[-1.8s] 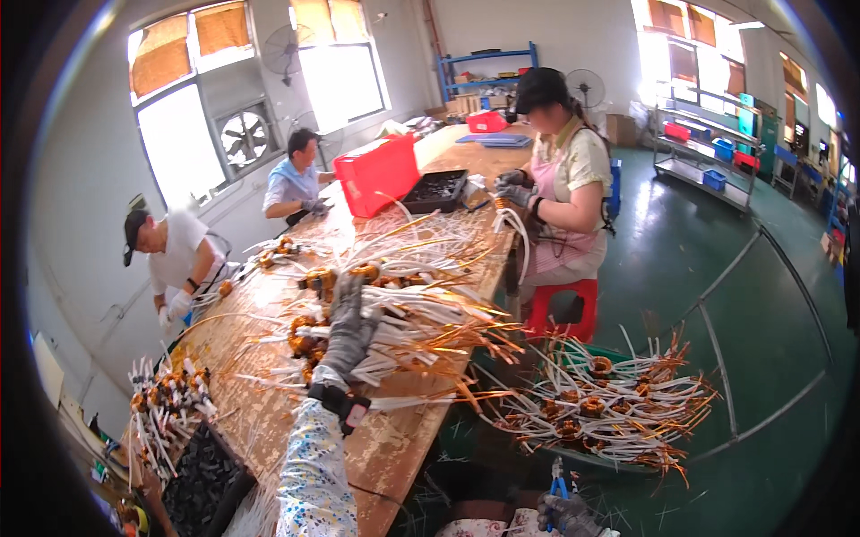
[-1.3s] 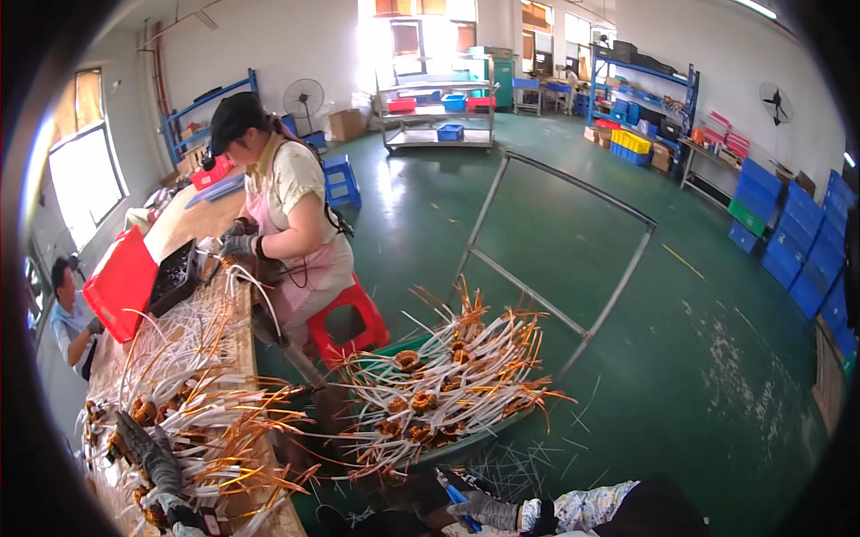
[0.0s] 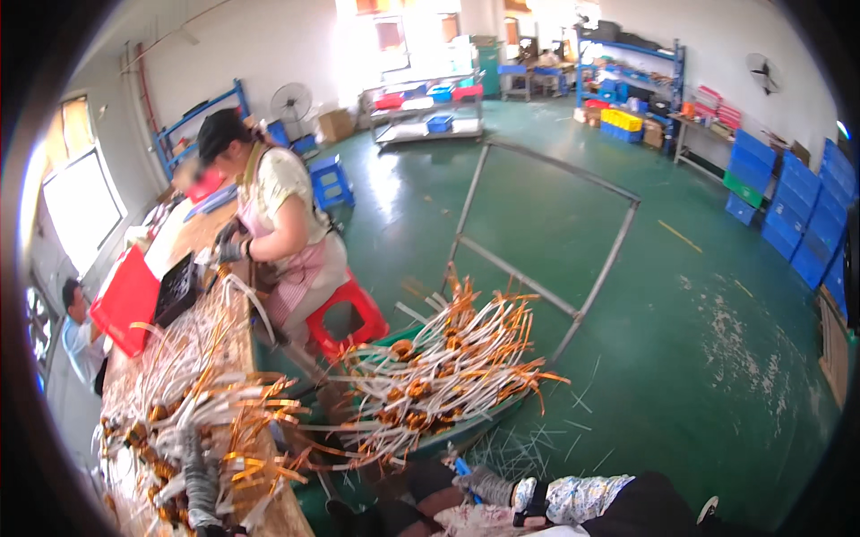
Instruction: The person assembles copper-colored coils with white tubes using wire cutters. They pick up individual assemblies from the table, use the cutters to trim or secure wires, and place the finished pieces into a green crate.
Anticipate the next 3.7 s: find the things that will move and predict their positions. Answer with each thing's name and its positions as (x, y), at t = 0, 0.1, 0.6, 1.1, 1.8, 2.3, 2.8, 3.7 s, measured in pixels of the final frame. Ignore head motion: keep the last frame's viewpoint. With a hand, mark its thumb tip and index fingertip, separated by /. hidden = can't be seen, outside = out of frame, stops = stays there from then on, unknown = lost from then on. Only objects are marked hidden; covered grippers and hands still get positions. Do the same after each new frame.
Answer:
blue-handled wire cutters: (462, 471) (468, 460) (459, 423) (449, 416) (470, 395) (643, 400) (589, 404) (482, 462)
copper coil with white tubes: hidden hidden hidden (432, 420) (446, 423) (484, 456) (446, 452) (377, 508)
left hand: (209, 450)/(191, 425) (243, 473)/(222, 442) (325, 525)/(293, 492) (328, 528)/(301, 494) (343, 521)/(322, 491) (497, 474)/(493, 448) (468, 484)/(415, 440) (320, 495)/(357, 476)
right hand: (452, 478)/(463, 484) (459, 470)/(467, 474) (455, 433)/(460, 423) (456, 423)/(455, 407) (458, 424)/(461, 413) (627, 453)/(623, 425) (577, 426)/(576, 406) (492, 479)/(467, 482)

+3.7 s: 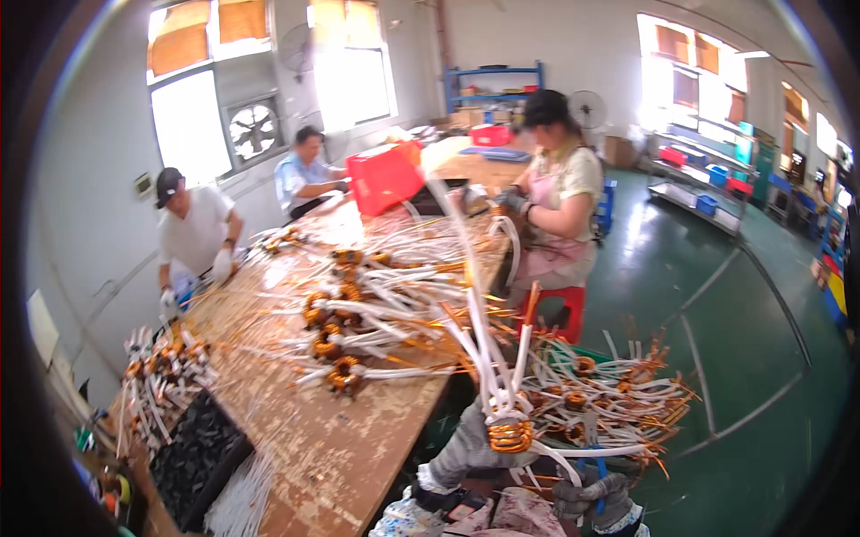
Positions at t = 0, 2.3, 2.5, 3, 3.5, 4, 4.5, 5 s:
blue-handled wire cutters: (597, 459) (537, 460) (550, 448) (558, 444) (541, 441) (537, 443) (545, 472) (554, 471)
copper coil with white tubes: (509, 434) (484, 445) (477, 456) (471, 455) (466, 460) (466, 461) (493, 458) (497, 454)
left hand: (494, 391)/(525, 401) (492, 452)/(498, 411) (495, 474)/(491, 420) (482, 473)/(487, 420) (465, 474)/(486, 427) (465, 416)/(486, 434) (499, 475)/(513, 432) (508, 465)/(511, 421)
right hand: (593, 475)/(571, 468) (532, 468)/(541, 442) (547, 451)/(560, 422) (556, 449)/(562, 414) (545, 450)/(537, 415) (551, 445)/(543, 412) (539, 477)/(541, 454) (569, 469)/(536, 459)

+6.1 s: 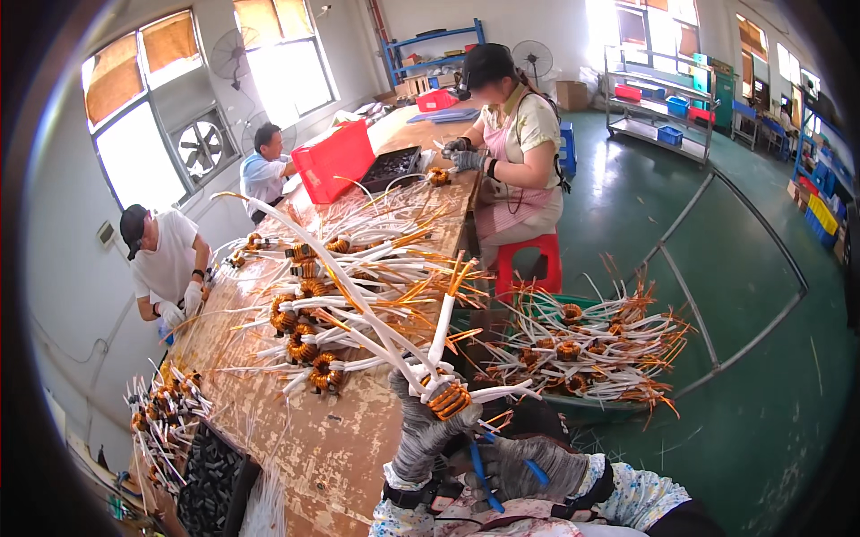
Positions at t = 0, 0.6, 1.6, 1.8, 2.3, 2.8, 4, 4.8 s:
blue-handled wire cutters: (486, 454) (492, 444) (541, 435) (539, 435) (523, 422) (549, 423) (577, 399) (554, 355)
copper coil with white tubes: (447, 399) (448, 403) (290, 264) (290, 265) (292, 268) (285, 257) (284, 279) (284, 279)
left hand: (476, 408)/(423, 364) (480, 412)/(440, 365) (366, 303)/(343, 266) (361, 302)/(345, 268) (361, 282)/(345, 255) (342, 256)/(324, 238) (421, 423)/(424, 380) (431, 413)/(447, 386)
right hand: (501, 442)/(464, 454) (493, 458)/(491, 459) (534, 445)/(535, 444) (529, 444)/(529, 443) (516, 431)/(516, 433) (537, 433)/(540, 433) (569, 404)/(575, 401) (546, 361)/(550, 356)

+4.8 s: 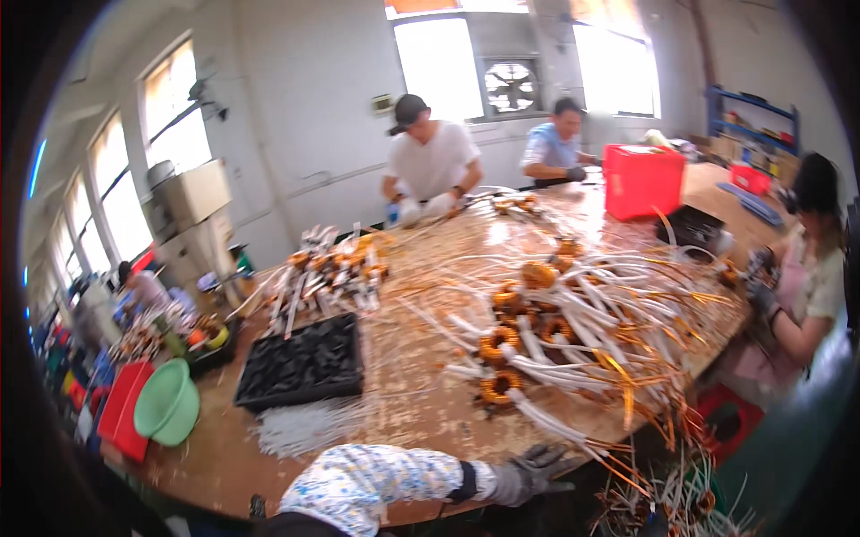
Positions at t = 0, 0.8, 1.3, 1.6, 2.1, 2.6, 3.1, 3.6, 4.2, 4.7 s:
blue-handled wire cutters: (654, 518) outside hidden outside outside hidden outside outside (623, 516) outside
copper coil with white tubes: hidden hidden outside outside outside hidden outside (545, 494) (532, 533) (536, 514)
left hand: (537, 487)/(572, 481) (557, 508)/(587, 491) (509, 534)/(530, 519) outside (488, 487)/(485, 486) unknown
right hand: (645, 517)/(652, 516) outside unknown

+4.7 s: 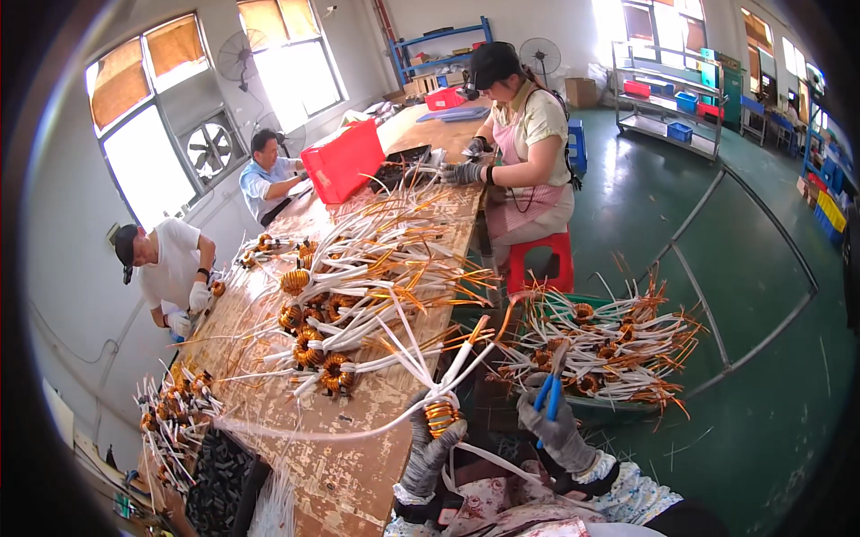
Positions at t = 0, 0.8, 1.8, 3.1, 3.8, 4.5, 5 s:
blue-handled wire cutters: (551, 387) (507, 406) (527, 396) (486, 460) (501, 380) (488, 371) (592, 361)
copper coil with white tubes: (441, 416) (457, 428) (449, 421) (440, 406) (478, 433) (484, 448) (337, 333)
left hand: (461, 423)/(432, 391) (480, 440)/(454, 396) (475, 431)/(444, 393) (463, 415)/(426, 379) (498, 447)/(475, 393) (499, 460)/(486, 415) (338, 328)/(328, 309)
right hand: (520, 404)/(525, 384) (519, 415)/(518, 388) (524, 399)/(525, 387) (496, 460)/(479, 482) (473, 405)/(487, 347) (477, 417)/(471, 389) (570, 375)/(573, 362)

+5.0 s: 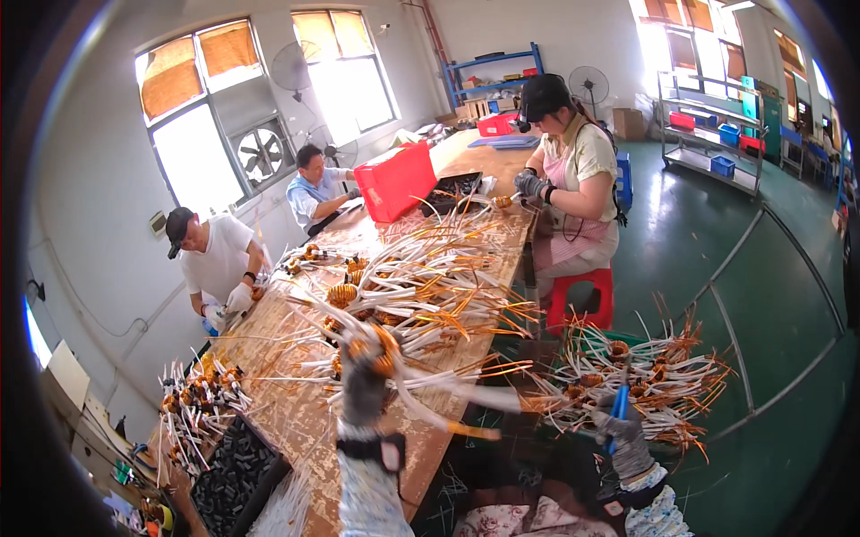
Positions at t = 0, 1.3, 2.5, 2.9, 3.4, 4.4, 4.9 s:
blue-handled wire cutters: (619, 400) (585, 432) (587, 418) (602, 395) (731, 406) (729, 398) (551, 465)
copper coil with white tubes: (376, 352) (355, 326) stops
copper coil with white tubes: hidden (590, 419) (572, 419) (575, 402) (566, 510) (507, 428) (485, 467)
left hand: (378, 347)/(369, 328) (511, 487)/(515, 475) (513, 486)/(518, 476) (510, 486)/(515, 473) (562, 497)/(579, 459) (507, 452)/(490, 404) (504, 495)/(483, 436)
right hand: (597, 412)/(601, 400) (583, 439)/(589, 431) (570, 413)/(573, 411) (594, 389)/(594, 399) (693, 454)/(683, 414) (694, 407)/(697, 386) (549, 475)/(555, 440)

